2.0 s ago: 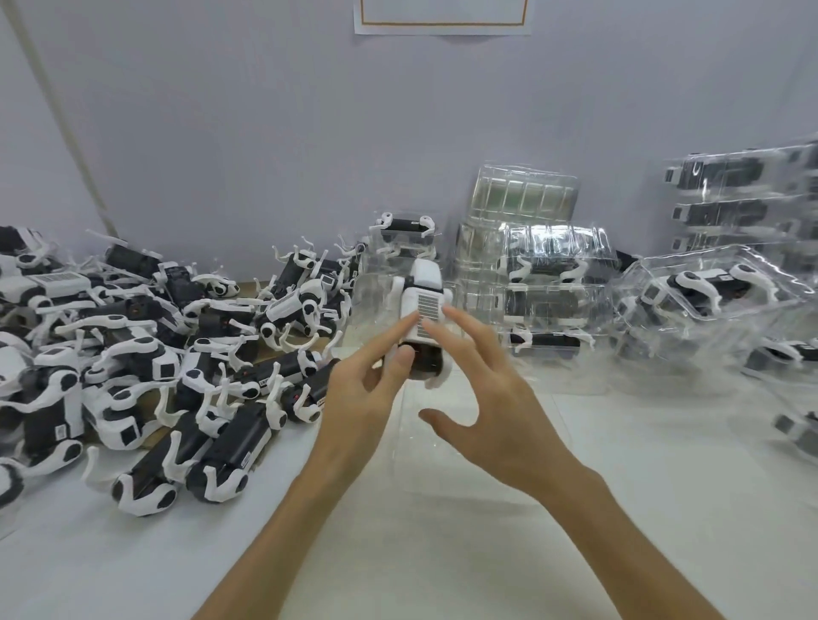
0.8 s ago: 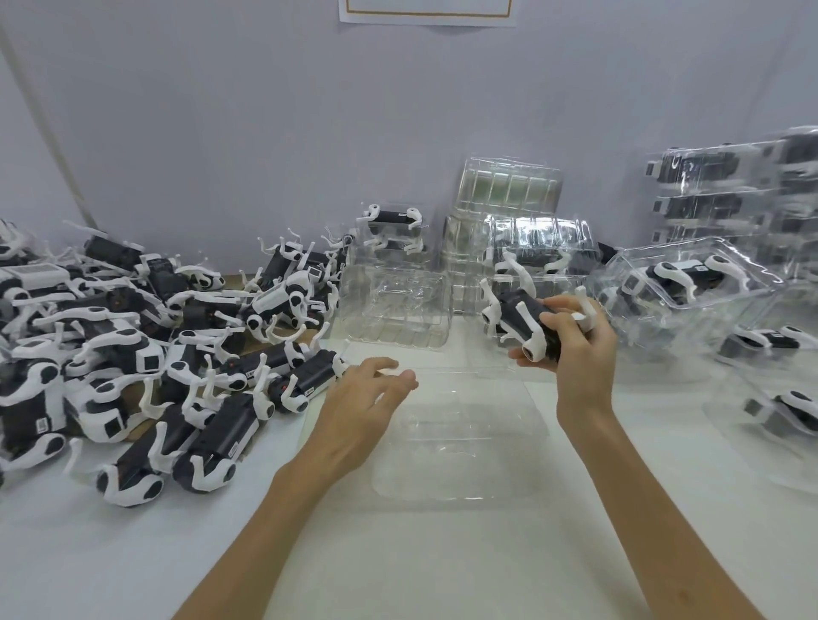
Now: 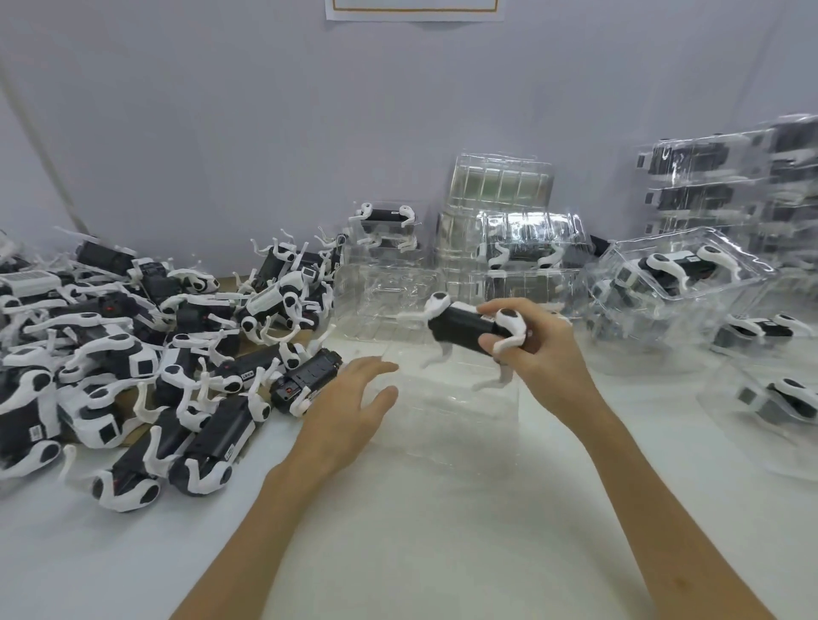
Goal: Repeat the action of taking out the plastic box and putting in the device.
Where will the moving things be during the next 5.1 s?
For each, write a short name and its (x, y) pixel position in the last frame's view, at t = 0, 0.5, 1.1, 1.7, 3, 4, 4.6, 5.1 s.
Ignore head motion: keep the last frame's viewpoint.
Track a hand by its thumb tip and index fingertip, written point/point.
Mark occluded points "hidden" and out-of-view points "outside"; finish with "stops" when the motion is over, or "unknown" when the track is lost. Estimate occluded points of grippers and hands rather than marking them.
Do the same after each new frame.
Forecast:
black and white robot dog: (470, 329) (448, 370) (452, 392) (446, 394) (419, 364) (419, 363) (442, 394) (584, 397)
clear plastic tray: (447, 412) (446, 431) (448, 424) (446, 416) (418, 382) (417, 384) (440, 420) (575, 421)
left hand: (396, 387)/(400, 368) (392, 389)/(406, 366) (391, 389)/(420, 382) (385, 357)/(392, 345) (401, 384)/(355, 324) (405, 386)/(357, 331) (386, 371)/(385, 356) (388, 384)/(402, 379)
right hand: (482, 339)/(481, 313) (459, 381)/(451, 356) (508, 379)/(473, 341) (502, 328)/(476, 349) (461, 358)/(477, 326) (455, 369)/(474, 336) (441, 354)/(437, 311) (500, 422)/(480, 389)

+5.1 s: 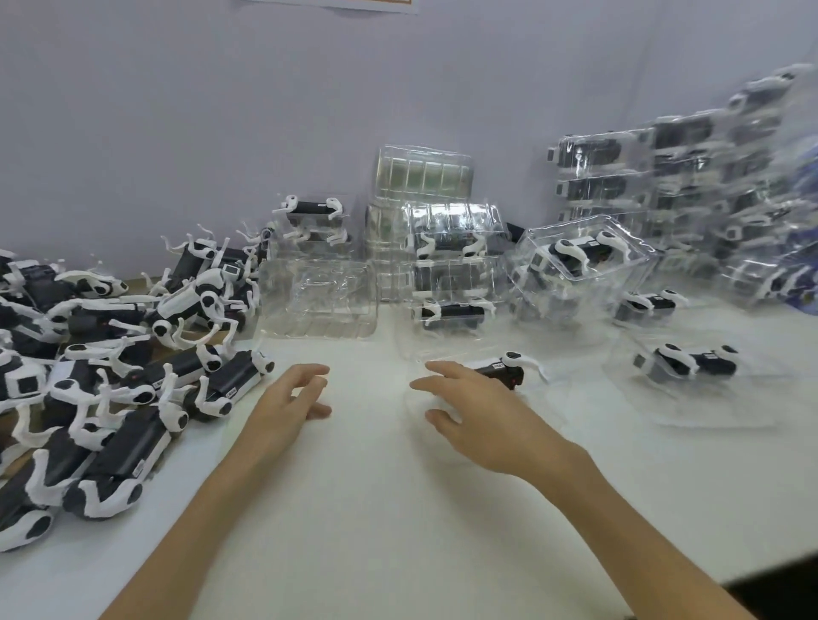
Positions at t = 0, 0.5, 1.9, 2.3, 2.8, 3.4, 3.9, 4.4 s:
black and white robot dog: (498, 373) (650, 374) hidden hidden hidden (641, 356) stops
clear plastic tray: (492, 396) (643, 395) hidden hidden hidden hidden hidden (647, 380)
clear plastic tray: (320, 298) (320, 298) (320, 298) (299, 333) (315, 336) (322, 340) (323, 337) (320, 329)
nested clear plastic trays: (320, 294) (320, 294) (320, 294) (297, 329) (314, 332) (322, 336) (322, 333) (320, 325)
robot dog in clear tray: (688, 362) (735, 358) hidden hidden hidden hidden hidden hidden
left hand: (318, 379)/(332, 373) (327, 388)/(334, 370) (270, 391)/(289, 372) (289, 359)/(297, 360) (303, 359)/(321, 351) (319, 374)/(329, 371) (320, 361)/(332, 359) (330, 372)/(355, 357)
right hand: (427, 405)/(409, 376) (574, 394)/(557, 372) (324, 283)/(318, 229) (313, 292)/(312, 279) (324, 363)/(339, 362) (332, 379)/(340, 373) (335, 366)/(343, 371) (334, 369)/(345, 377)

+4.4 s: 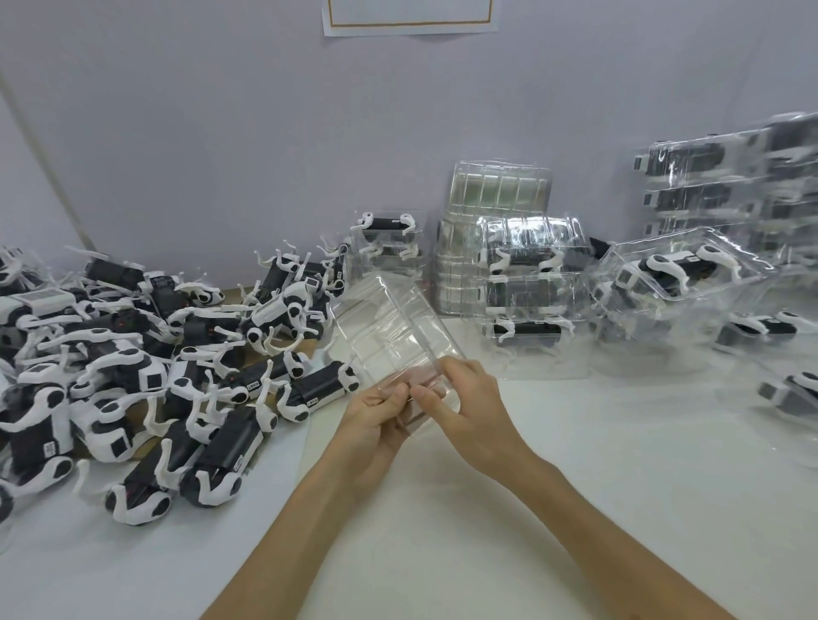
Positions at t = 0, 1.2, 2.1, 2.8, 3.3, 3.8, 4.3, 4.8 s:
clear plastic tray: (396, 343) (408, 330) (423, 350) (484, 486) (466, 472) (406, 315) (450, 395) (447, 462)
nested clear plastic trays: (396, 339) (411, 325) (484, 285) (386, 237) (402, 330) stops
left hand: (409, 386)/(433, 372) (395, 374)/(409, 365) (388, 376)/(391, 375) (426, 429)/(441, 451) (401, 419)/(406, 430) (355, 352)/(357, 367) (325, 354)/(350, 344) (365, 364)/(373, 361)
right hand: (415, 383)/(423, 391) (424, 375)/(427, 376) (494, 321)/(492, 325) (396, 247)/(412, 254) (379, 292)/(377, 278) (430, 359)/(459, 315) (499, 367)/(480, 362) (475, 390)/(471, 382)

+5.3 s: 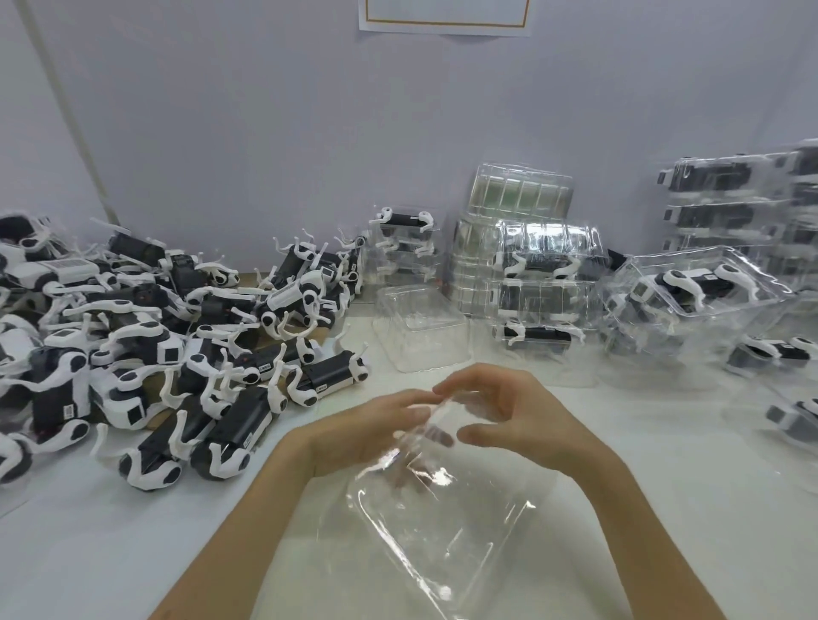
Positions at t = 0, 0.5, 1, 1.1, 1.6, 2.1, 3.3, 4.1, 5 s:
clear plastic tray: (441, 511) (423, 344) (462, 479) (462, 480) (465, 479) (465, 479) (454, 484) (414, 422) (393, 398)
black and white robot dog: (327, 376) (327, 376) (327, 376) (336, 371) (387, 327) (508, 329) (457, 442) (416, 400) (396, 384)
left hand: (435, 411)/(448, 403) (344, 347)/(349, 341) (367, 374)/(345, 331) (371, 373)/(349, 335) (336, 314)/(354, 317) (411, 344)/(423, 333) (402, 479)/(415, 417) (370, 406)/(359, 370) (368, 417)/(325, 370)
right hand: (458, 440)/(440, 394) (472, 373)/(484, 336) (492, 407)/(490, 419) (491, 407)/(491, 421) (519, 348)/(526, 326) (498, 354)/(512, 311) (462, 429)/(444, 417) (471, 373)/(465, 351) (442, 387)/(455, 334)

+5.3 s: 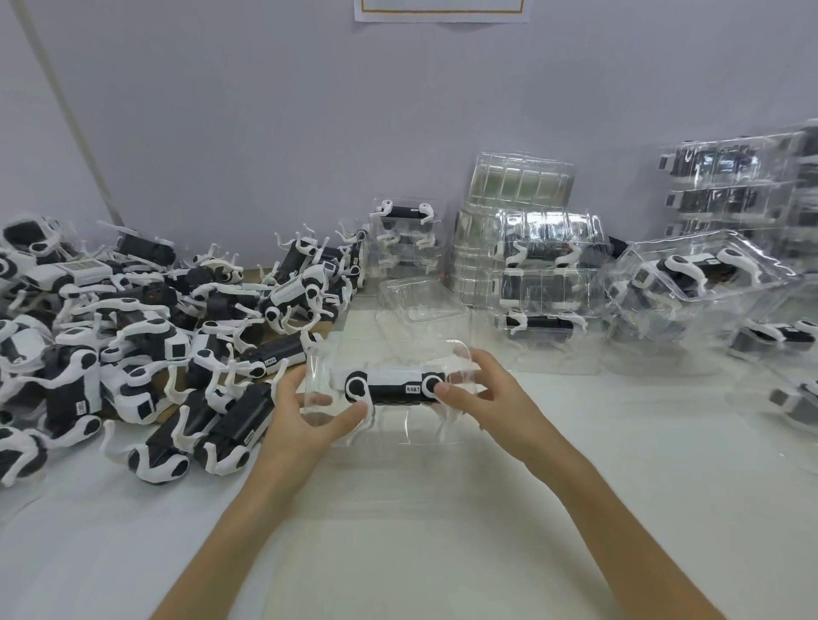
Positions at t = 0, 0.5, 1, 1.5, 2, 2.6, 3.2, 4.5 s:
clear plastic tray: (394, 399) (437, 419) (479, 419) (689, 366) outside outside hidden hidden
black and white robot dog: (395, 386) (441, 394) (470, 402) (699, 351) outside outside hidden hidden
black and white robot dog: (293, 260) (293, 260) (293, 260) (293, 260) (293, 260) (293, 260) (293, 260) (441, 261)
left hand: (366, 406)/(318, 359) (381, 408)/(372, 380) (379, 426)/(386, 409) (387, 454)/(396, 426) (400, 466)/(395, 447) (410, 463)/(413, 421) (403, 453)/(407, 411) (402, 454)/(407, 413)
right hand: (434, 380)/(445, 347) (473, 373)/(484, 322) (458, 437)/(430, 383) (699, 397)/(671, 319) outside outside (355, 305)/(351, 254) (442, 296)/(434, 279)

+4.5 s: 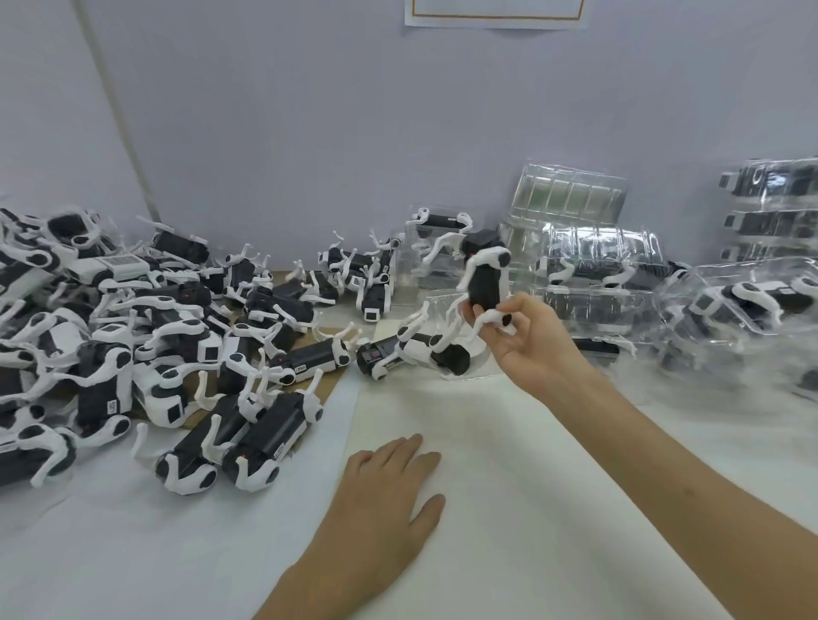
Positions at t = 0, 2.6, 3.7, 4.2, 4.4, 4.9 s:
nested clear plastic trays: (458, 335) (505, 522) (443, 431) (522, 379) (526, 371) (469, 359)
black and white robot dog: (484, 275) (648, 397) (674, 450) stops
left hand: (441, 482)/(446, 436) (486, 440)/(495, 410) (391, 372)/(393, 355) (463, 389)/(477, 393) (513, 455)/(513, 416) (479, 380)/(482, 395)
right hand: (490, 313)/(480, 295) (619, 367)/(595, 371) (478, 501)/(451, 429) (538, 356)/(540, 363) (542, 355)/(534, 358) (475, 419)/(483, 386)

